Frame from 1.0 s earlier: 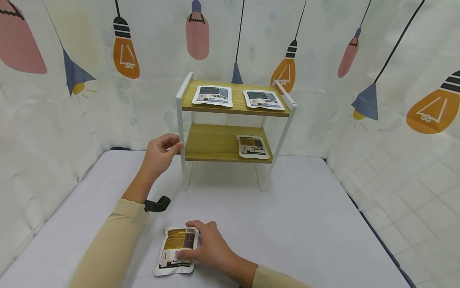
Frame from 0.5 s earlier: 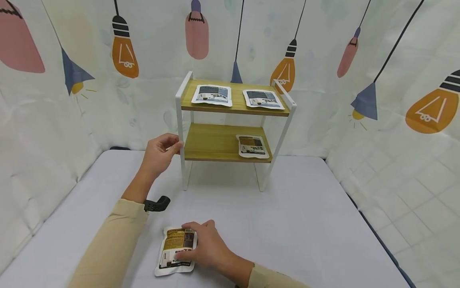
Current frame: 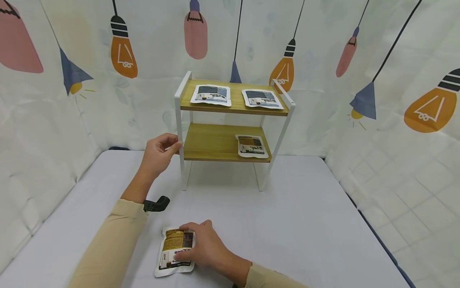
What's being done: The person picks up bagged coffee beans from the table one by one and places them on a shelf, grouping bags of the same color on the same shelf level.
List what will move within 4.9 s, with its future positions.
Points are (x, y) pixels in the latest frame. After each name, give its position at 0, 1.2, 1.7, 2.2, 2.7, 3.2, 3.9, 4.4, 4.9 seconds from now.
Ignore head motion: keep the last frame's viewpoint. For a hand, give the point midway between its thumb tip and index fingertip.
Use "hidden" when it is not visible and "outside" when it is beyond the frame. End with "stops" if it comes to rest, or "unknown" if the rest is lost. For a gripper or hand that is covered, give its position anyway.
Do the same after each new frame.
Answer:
yellow and white coffee bean bag: (177, 250) (178, 248) (180, 247) (184, 241) (192, 227) (196, 214) (199, 202) (203, 194) (204, 187)
right hand: (166, 246) (165, 246) (167, 245) (174, 238) (181, 224) (188, 211) (193, 200) (197, 191) (199, 182)

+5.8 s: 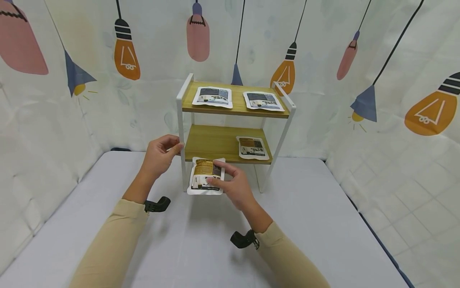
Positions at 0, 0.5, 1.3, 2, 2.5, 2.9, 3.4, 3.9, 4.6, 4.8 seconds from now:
yellow and white coffee bean bag: (206, 176) (206, 171) (208, 165) (207, 164) (208, 160) (209, 157) (209, 155) (209, 152) stops
right hand: (202, 171) (202, 168) (202, 164) (200, 168) (201, 165) (202, 162) (202, 159) stops

